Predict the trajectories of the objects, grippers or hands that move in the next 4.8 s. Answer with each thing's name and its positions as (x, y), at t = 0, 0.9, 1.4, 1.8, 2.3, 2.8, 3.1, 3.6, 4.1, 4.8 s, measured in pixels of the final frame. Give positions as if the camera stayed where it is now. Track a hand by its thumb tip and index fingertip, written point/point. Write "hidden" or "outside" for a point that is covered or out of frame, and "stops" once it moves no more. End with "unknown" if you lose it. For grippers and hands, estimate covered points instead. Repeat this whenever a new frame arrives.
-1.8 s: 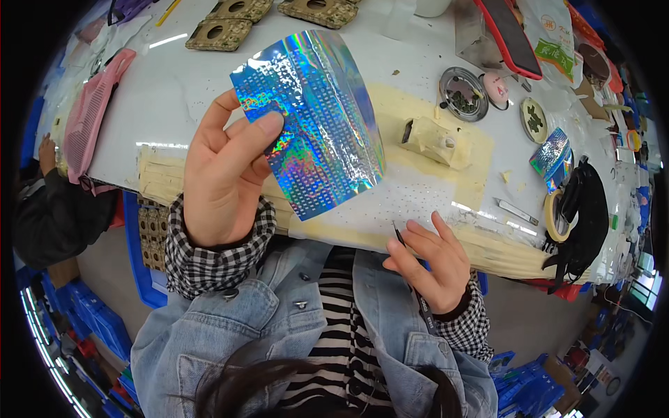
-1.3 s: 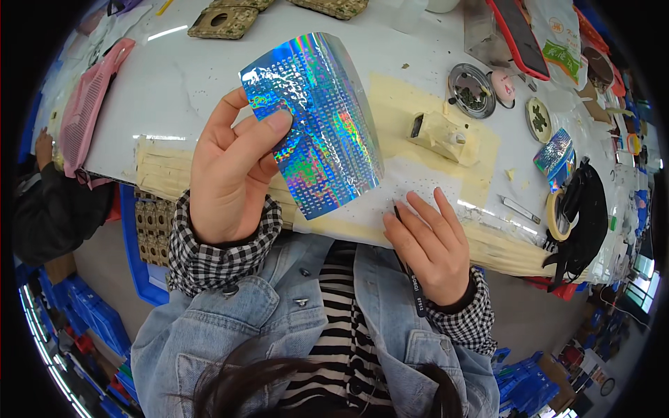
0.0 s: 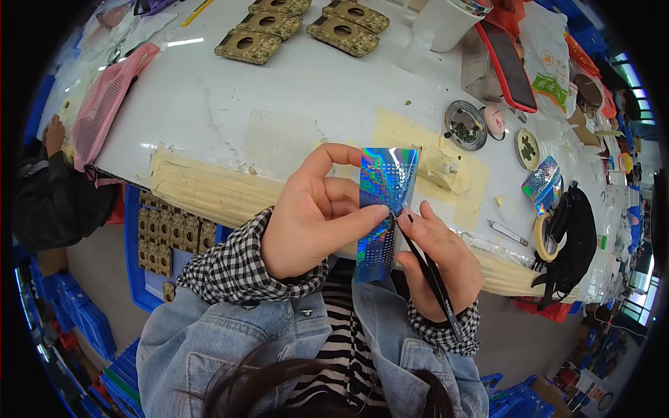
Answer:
blue holographic sticker sheet: (385, 209) (381, 210) (382, 208) (382, 207) (383, 208) (359, 169) (335, 162) (335, 163) (359, 187) (382, 206)
black tweezers: (431, 274) (430, 274) (422, 280) (408, 275) (412, 276) (434, 274) (414, 268) (404, 267) (442, 278) (428, 273)
left hand: (377, 212)/(366, 163) (376, 211)/(364, 162) (377, 209)/(365, 163) (375, 205)/(364, 162) (377, 207)/(365, 164) (329, 165)/(315, 131) (311, 156)/(298, 126) (309, 158)/(298, 126) (340, 180)/(327, 145) (372, 204)/(359, 155)
right hand: (389, 255)/(410, 222) (395, 246)/(412, 219) (383, 252)/(400, 221) (375, 258)/(387, 231) (377, 261)/(390, 231) (400, 264)/(414, 238) (392, 246)/(399, 226) (391, 241)/(394, 233) (407, 257)/(425, 231) (386, 253)/(408, 219)

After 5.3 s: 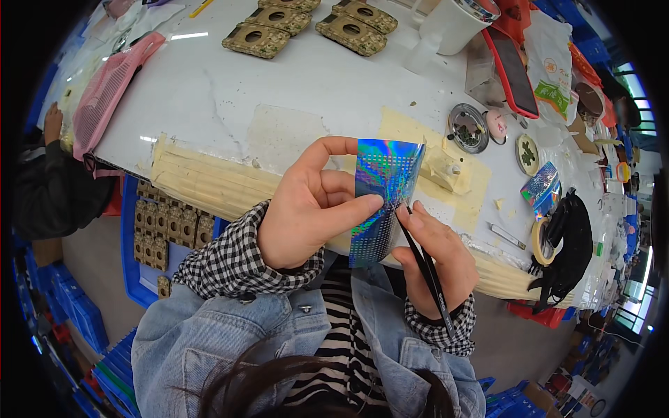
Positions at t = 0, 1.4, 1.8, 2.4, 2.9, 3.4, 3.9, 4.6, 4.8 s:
blue holographic sticker sheet: (385, 200) (383, 202) (384, 197) (343, 161) (350, 176) (379, 204) stops
black tweezers: (429, 271) (412, 276) (437, 273) (413, 269) (446, 273) (423, 272) (417, 274) (403, 270) (400, 268)
left hand: (374, 201)/(363, 152) (373, 200)/(367, 161) (359, 190)/(351, 150) (316, 154)/(310, 119) (335, 167)/(330, 134) (366, 203)/(370, 158) (373, 200)/(364, 155) (372, 194)/(369, 159) (372, 194)/(368, 159)
right hand: (388, 248)/(411, 217) (376, 255)/(392, 225) (399, 260)/(416, 230) (402, 242)/(403, 228) (422, 250)/(425, 231) (392, 244)/(399, 221) (389, 243)/(393, 221) (373, 247)/(383, 218) (371, 247)/(380, 219)

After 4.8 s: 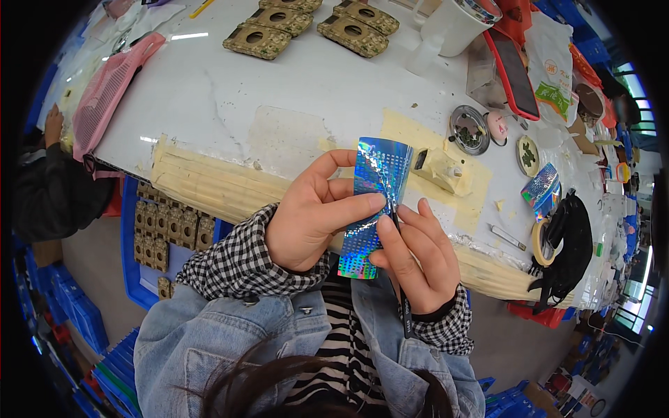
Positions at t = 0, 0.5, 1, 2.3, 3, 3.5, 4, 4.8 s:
blue holographic sticker sheet: (378, 205) (381, 202) (350, 169) (378, 200) (382, 203) stops
black tweezers: (401, 270) (415, 279) (422, 275) (416, 279) (424, 278) (422, 277) (421, 279) (408, 270)
left hand: (374, 196)/(370, 161) (368, 192)/(362, 157) (324, 160)/(320, 127) (367, 194)/(376, 172) (373, 197)/(384, 171) (372, 196)/(381, 167) (370, 200)/(375, 164) (368, 194)/(370, 164)
right hand: (372, 249)/(381, 221) (379, 263)/(391, 232) (403, 251)/(410, 228) (379, 264)/(399, 229) (383, 259)/(407, 222) (382, 256)/(405, 219) (384, 254)/(405, 219) (378, 255)/(390, 227)

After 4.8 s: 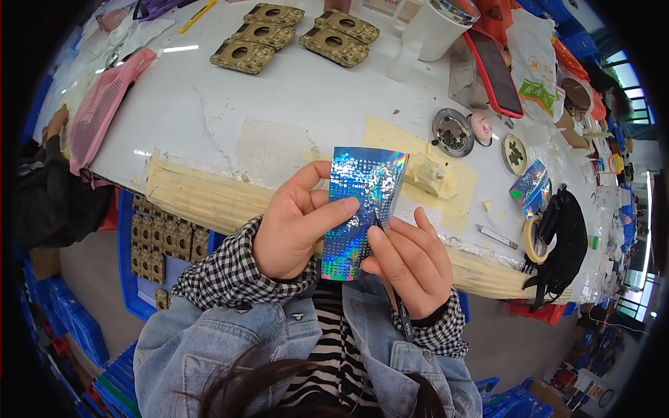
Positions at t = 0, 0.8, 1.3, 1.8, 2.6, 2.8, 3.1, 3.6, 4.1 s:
blue holographic sticker sheet: (362, 211) (367, 210) (324, 172) (318, 170) (362, 208) (361, 208) stops
black tweezers: (393, 274) (406, 282) (419, 269) (409, 263) (408, 284) (407, 279) (401, 279) stops
left hand: (351, 201)/(353, 172) (349, 200)/(350, 169) (293, 161)/(294, 137) (289, 158)/(290, 136) (344, 205)/(346, 170) (351, 208)/(351, 173) (354, 211)/(354, 177) stops
right hand: (364, 260)/(372, 232) (370, 269)/(381, 237) (397, 250)/(403, 226) (399, 242)/(398, 229) (374, 258)/(381, 236) (374, 252)/(378, 229) stops

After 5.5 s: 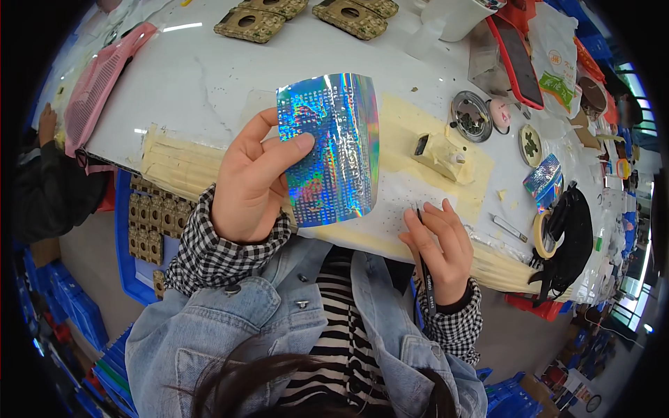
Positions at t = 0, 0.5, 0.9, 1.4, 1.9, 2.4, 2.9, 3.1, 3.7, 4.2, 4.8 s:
blue holographic sticker sheet: (330, 148) (330, 150) (333, 153) (370, 183) (389, 193) (382, 193) (380, 194) (379, 194) (379, 192) (379, 192) (343, 158)
black tweezers: (424, 261) (423, 257) (436, 261) (445, 280) (427, 277) (424, 274) (425, 275) (424, 273) (408, 267) (410, 266) (433, 270)
left hand: (305, 136)/(302, 111) (299, 138)/(299, 112) (306, 140)/(306, 116) (352, 172)/(357, 144) (373, 189)/(369, 156) (377, 193)/(371, 157) (374, 191)/(369, 156) (374, 191)/(367, 157) (373, 189)/(368, 156) (374, 187)/(367, 155) (323, 148)/(320, 124)
right hand: (406, 235)/(410, 213) (412, 230)/(413, 214) (420, 235)/(423, 219) (398, 259)/(425, 225) (387, 246)/(404, 221) (385, 246)/(399, 220) (389, 240)/(399, 214) (387, 240)/(399, 212) (375, 247)/(385, 220) (374, 248)/(383, 220) (406, 245)/(416, 224)

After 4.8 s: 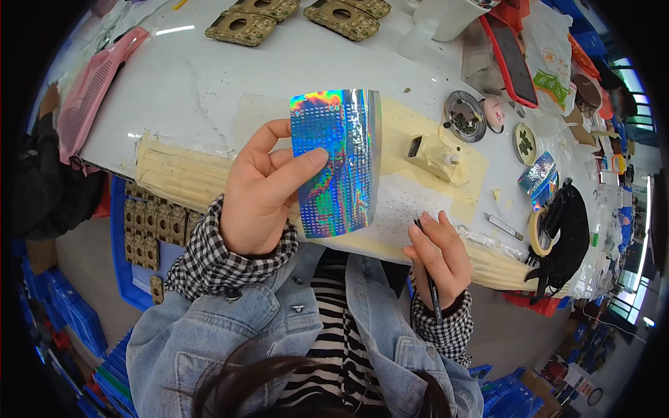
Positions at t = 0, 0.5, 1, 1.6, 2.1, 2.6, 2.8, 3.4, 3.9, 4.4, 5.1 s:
blue holographic sticker sheet: (337, 162) (329, 155) (331, 156) (331, 161) (376, 190) (373, 192) (373, 191) (373, 190) (374, 189) stops
black tweezers: (430, 272) (419, 264) (414, 265) (449, 273) (421, 277) (416, 277) (415, 276) (415, 274) (395, 271) (414, 276) (400, 270)
left hand: (316, 152)/(313, 127) (304, 144)/(299, 120) (305, 146)/(302, 121) (313, 150)/(318, 134) (361, 185)/(361, 163) (362, 188)/(357, 162) (362, 186)/(358, 163) (363, 187)/(358, 164) (361, 182)/(358, 159) stops
right hand: (402, 247)/(412, 226) (398, 239)/(405, 222) (396, 237)/(403, 227) (416, 249)/(442, 226) (378, 251)/(397, 225) (376, 252)/(391, 226) (376, 249)/(391, 225) (378, 245)/(392, 221) (370, 246)/(383, 224) stops

